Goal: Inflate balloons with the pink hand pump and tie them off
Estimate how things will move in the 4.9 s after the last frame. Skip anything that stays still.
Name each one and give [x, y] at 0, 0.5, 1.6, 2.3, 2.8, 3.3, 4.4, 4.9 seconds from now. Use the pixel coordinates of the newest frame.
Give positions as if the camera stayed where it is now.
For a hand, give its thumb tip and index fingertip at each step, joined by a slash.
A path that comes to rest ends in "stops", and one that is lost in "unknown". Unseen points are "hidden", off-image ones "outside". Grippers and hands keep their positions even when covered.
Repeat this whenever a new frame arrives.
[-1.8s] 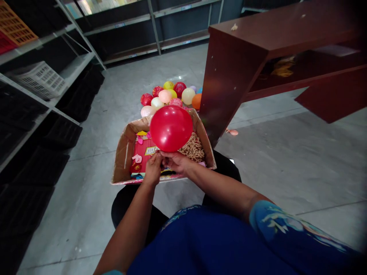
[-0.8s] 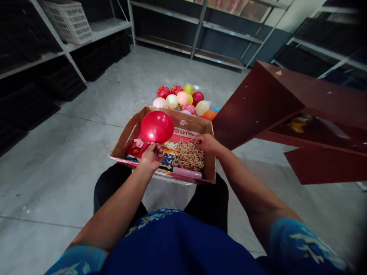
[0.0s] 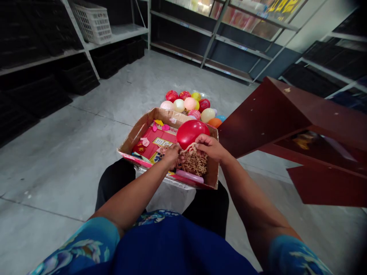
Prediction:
red balloon: [192, 133] [192, 129] [190, 133] [190, 132] [196, 134] [193, 143] [201, 126] [183, 134]
tan tie string: [190, 147] [188, 150] [183, 153] [190, 149] [190, 146] [191, 144] [177, 145] [174, 150]
left hand: [180, 144]/[181, 147] [181, 141]/[180, 146] [177, 142]/[176, 147] [178, 143]/[179, 146] [186, 147]/[186, 151] [187, 152]/[183, 158] [179, 143]/[177, 146] [173, 148]/[172, 153]
right hand: [196, 145]/[197, 145] [192, 152]/[191, 152] [186, 159]/[187, 161] [196, 153]/[197, 153] [196, 145]/[196, 147] [199, 135]/[196, 135] [174, 144]/[173, 151] [176, 151]/[177, 154]

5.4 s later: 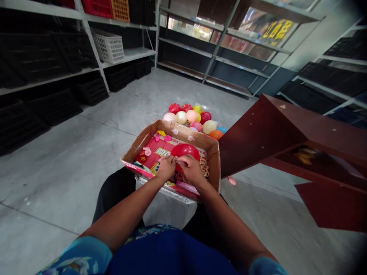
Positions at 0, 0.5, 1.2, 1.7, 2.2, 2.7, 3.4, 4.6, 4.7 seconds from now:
red balloon: [185, 155] [177, 149] [180, 145] [178, 147] [181, 146] [178, 156] [201, 117] hidden hidden
tan tie string: [177, 159] [180, 162] [179, 160] [179, 161] [182, 161] [189, 159] [211, 127] hidden hidden
right hand: [180, 162]/[176, 162] [181, 161]/[182, 163] [182, 161]/[180, 162] [180, 162]/[180, 161] [185, 159]/[185, 162] [191, 155]/[190, 158] [219, 122]/[220, 124] [178, 148]/[178, 152] [180, 148]/[180, 152]

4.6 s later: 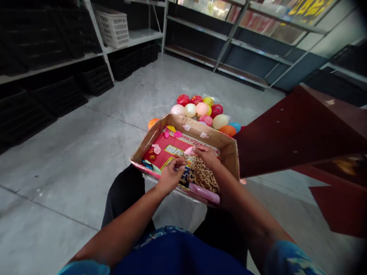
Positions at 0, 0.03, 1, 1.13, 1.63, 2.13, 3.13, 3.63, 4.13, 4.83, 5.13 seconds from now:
pale pink balloon: [190, 151] [191, 151] [178, 146] [168, 147] [162, 145] [164, 146] [166, 150] [165, 150] [156, 144] [158, 128] [155, 118]
pink hand pump: [203, 192] [203, 192] [203, 192] [205, 192] [200, 184] [207, 182] [207, 180] [203, 179] [203, 182] [198, 176] [203, 179]
left hand: [185, 167]/[186, 163] [185, 166]/[185, 160] [181, 151]/[184, 150] [175, 146]/[177, 144] [167, 142]/[170, 140] [168, 144]/[170, 142] [179, 146]/[179, 149] [177, 145]/[178, 152] [173, 140]/[173, 140] [179, 137]/[179, 135] [177, 132]/[178, 129]
right hand: [193, 149]/[192, 152] [195, 149]/[194, 152] [200, 172]/[198, 170] [202, 187]/[201, 185] [210, 192]/[206, 185] [213, 194]/[212, 184] [210, 191]/[211, 179] [207, 191]/[207, 179] [208, 195]/[208, 178] [200, 190]/[202, 177] [205, 195]/[205, 178]

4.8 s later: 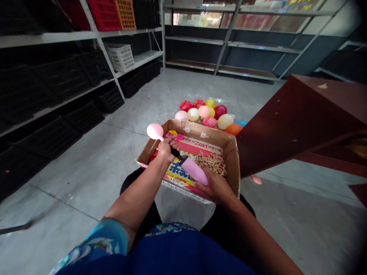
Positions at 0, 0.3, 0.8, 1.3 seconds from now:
pale pink balloon: [155, 131] [152, 124] [148, 125] [138, 119]
left hand: [174, 138]/[174, 136] [172, 134]/[172, 131] [171, 133]/[170, 131] [163, 128]/[163, 125]
right hand: [197, 183]/[200, 172] [201, 187]/[201, 173] stops

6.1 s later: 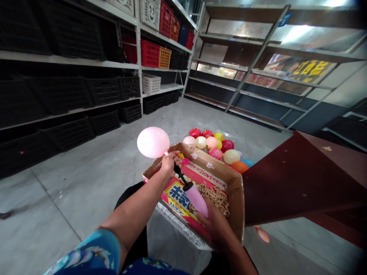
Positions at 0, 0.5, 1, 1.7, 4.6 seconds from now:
pale pink balloon: [153, 142] [151, 136] [156, 142] [153, 136] [202, 166]
pink hand pump: [196, 199] [200, 200] [195, 197] [201, 202] [200, 218]
left hand: [178, 154]/[178, 152] [175, 150]/[176, 148] [180, 157]/[181, 154] [176, 151]/[177, 149] [192, 190]/[193, 186]

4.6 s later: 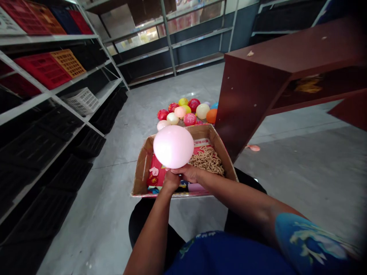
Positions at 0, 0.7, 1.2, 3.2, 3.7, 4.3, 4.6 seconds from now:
pale pink balloon: [173, 147] [183, 137] [182, 140] [158, 156] [163, 150] [154, 151] [167, 150]
left hand: [181, 172]/[178, 169] [169, 161]/[172, 165] [172, 164]/[175, 167] [160, 164]/[162, 165] [168, 160]/[170, 162] stops
right hand: [171, 172]/[168, 165] [177, 160]/[177, 159] [174, 167]/[176, 166] [198, 154]/[200, 153] [186, 169]/[189, 169] [207, 159]/[205, 157] [213, 170]/[212, 171]

